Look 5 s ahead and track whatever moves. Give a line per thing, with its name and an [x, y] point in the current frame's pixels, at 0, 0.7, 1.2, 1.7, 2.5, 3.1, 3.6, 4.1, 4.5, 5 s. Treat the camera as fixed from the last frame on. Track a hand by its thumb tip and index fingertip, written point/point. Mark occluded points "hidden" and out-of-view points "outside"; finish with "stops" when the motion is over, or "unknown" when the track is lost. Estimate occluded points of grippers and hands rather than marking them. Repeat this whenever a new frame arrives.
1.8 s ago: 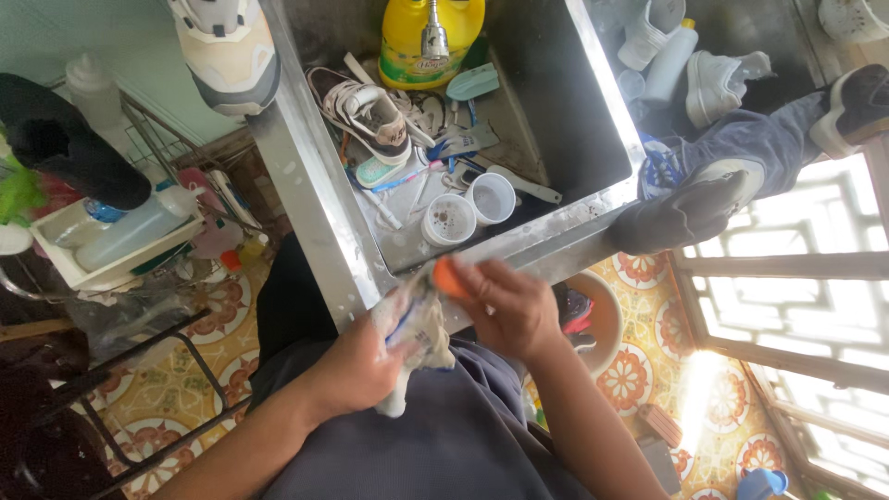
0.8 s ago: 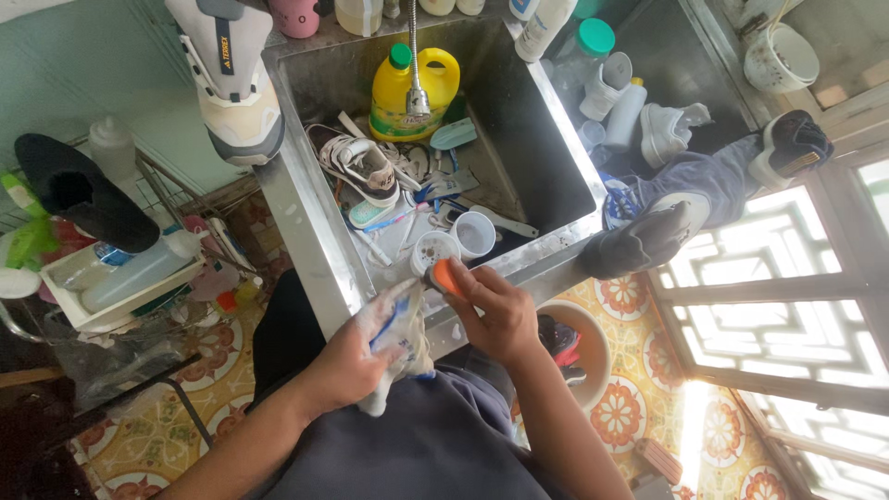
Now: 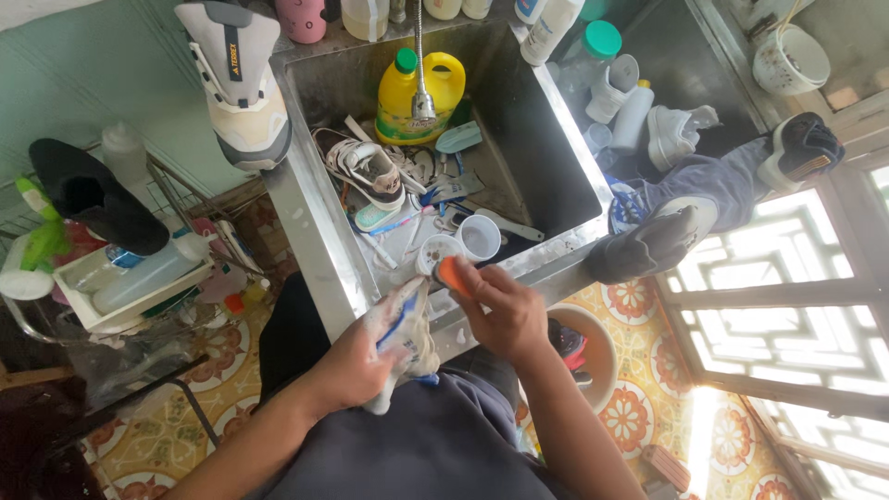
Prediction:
white and blue glove: [406, 337] [407, 339] [396, 331] [415, 308] [425, 329] [408, 328] [397, 322] [403, 320] [402, 315] [406, 313]
orange scrub brush: [456, 276] [453, 294] [458, 273] [467, 297] [470, 285] [448, 265] [422, 311] [437, 301] [412, 335] [426, 332]
left hand: [408, 351]/[414, 290] [405, 352]/[411, 293] [401, 341]/[401, 278] [417, 331]/[381, 253] [414, 307]/[420, 308] [388, 324]/[391, 319] [382, 324]/[398, 309] [392, 346]/[406, 315] [401, 345]/[418, 311] [401, 346]/[417, 312]
right hand: [451, 306]/[446, 271] [451, 309]/[447, 271] [460, 294]/[466, 261] [437, 311]/[435, 310] [437, 316]/[437, 295] [428, 295]/[438, 270] [429, 324]/[434, 286] [433, 331]/[431, 289] [430, 340]/[427, 298] [436, 340]/[432, 301]

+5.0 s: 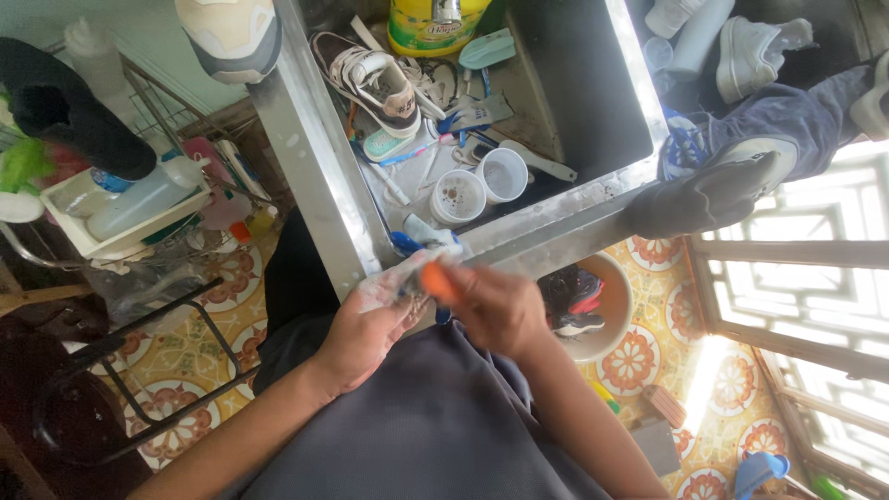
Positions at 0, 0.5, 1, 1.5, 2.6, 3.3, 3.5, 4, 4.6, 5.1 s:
white and blue glove: [417, 260] [415, 262] [416, 262] [409, 257] [396, 268] [399, 271] [400, 276] [403, 274] [402, 278] [408, 270]
orange scrub brush: [438, 282] [447, 267] [457, 260] [425, 280] [459, 195] [419, 295] [433, 264] [429, 288] [436, 269] [427, 288]
left hand: [409, 296]/[428, 258] [410, 300]/[432, 258] [412, 300]/[432, 259] [394, 300]/[413, 262] [379, 304]/[391, 267] [403, 315]/[421, 268] [400, 313]/[418, 272] [400, 321]/[419, 273] [397, 325]/[416, 276] [396, 325]/[413, 282]
right hand: [449, 290]/[446, 249] [448, 296]/[446, 254] [452, 294]/[449, 251] [439, 290]/[432, 252] [463, 214]/[456, 185] [438, 303]/[423, 267] [439, 302]/[424, 265] [442, 305]/[428, 266] stops

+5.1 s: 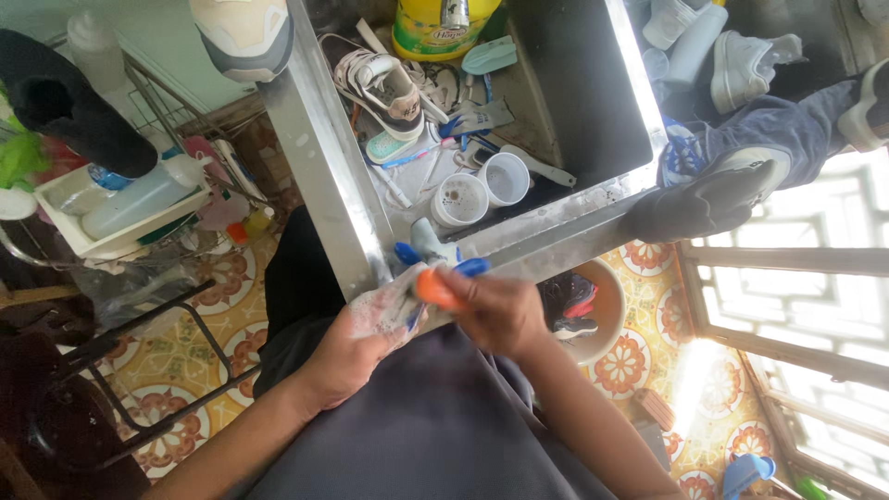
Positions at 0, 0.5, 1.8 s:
orange scrub brush: [436, 289] [476, 259] [468, 249]
right hand: [446, 304]/[441, 263] [467, 278]/[474, 237] [468, 271]/[475, 236]

